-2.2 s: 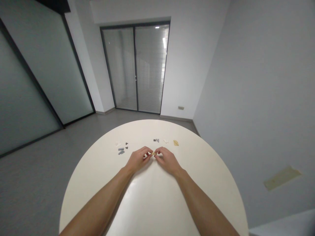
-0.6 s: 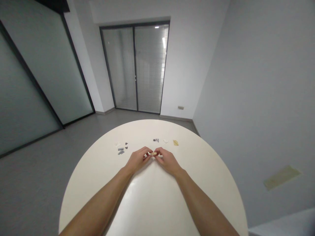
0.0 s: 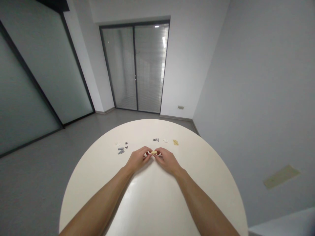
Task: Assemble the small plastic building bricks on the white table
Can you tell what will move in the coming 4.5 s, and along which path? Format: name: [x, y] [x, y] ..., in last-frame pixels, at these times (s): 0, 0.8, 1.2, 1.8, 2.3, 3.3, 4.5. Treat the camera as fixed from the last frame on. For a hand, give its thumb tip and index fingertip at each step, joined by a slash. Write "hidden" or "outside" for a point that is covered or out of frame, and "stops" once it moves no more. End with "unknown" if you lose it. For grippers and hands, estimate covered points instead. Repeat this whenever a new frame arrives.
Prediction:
right hand: [155, 155]/[154, 154] [155, 155]/[154, 153] [156, 155]/[153, 154] [155, 155]/[153, 154] [155, 155]/[153, 153] [155, 155]/[154, 153] [159, 151]/[157, 148]

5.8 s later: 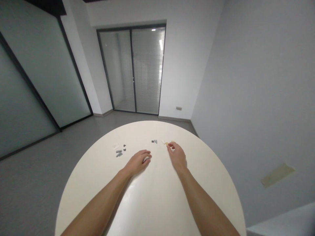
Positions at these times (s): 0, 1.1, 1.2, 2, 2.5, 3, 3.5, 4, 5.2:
tan building brick assembly: [167, 144] [176, 141] [176, 142] [176, 143] [176, 143] [175, 143] [173, 142] hidden hidden
right hand: [169, 146]/[168, 146] [177, 142]/[177, 142] [177, 142]/[178, 142] [177, 143]/[178, 140] [175, 145]/[175, 142] [172, 144]/[176, 140] [173, 143]/[173, 141] [174, 144]/[172, 142] [170, 146]/[168, 144]

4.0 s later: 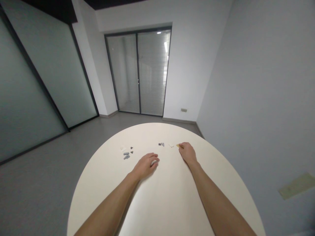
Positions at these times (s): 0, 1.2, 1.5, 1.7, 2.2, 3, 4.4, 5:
small white building brick: [125, 147] [125, 147] [125, 147] hidden hidden hidden [158, 158] [158, 160]
left hand: [157, 163]/[160, 161] [157, 163]/[160, 162] [142, 153]/[142, 149] [136, 153]/[130, 147] [138, 153]/[134, 149] [153, 159]/[157, 158] stops
right hand: [182, 148]/[179, 146] [178, 150]/[176, 148] [167, 159]/[164, 156] [167, 159]/[164, 155] [167, 159]/[164, 155] [167, 158]/[164, 155] [162, 158]/[161, 158] [162, 160]/[160, 160]

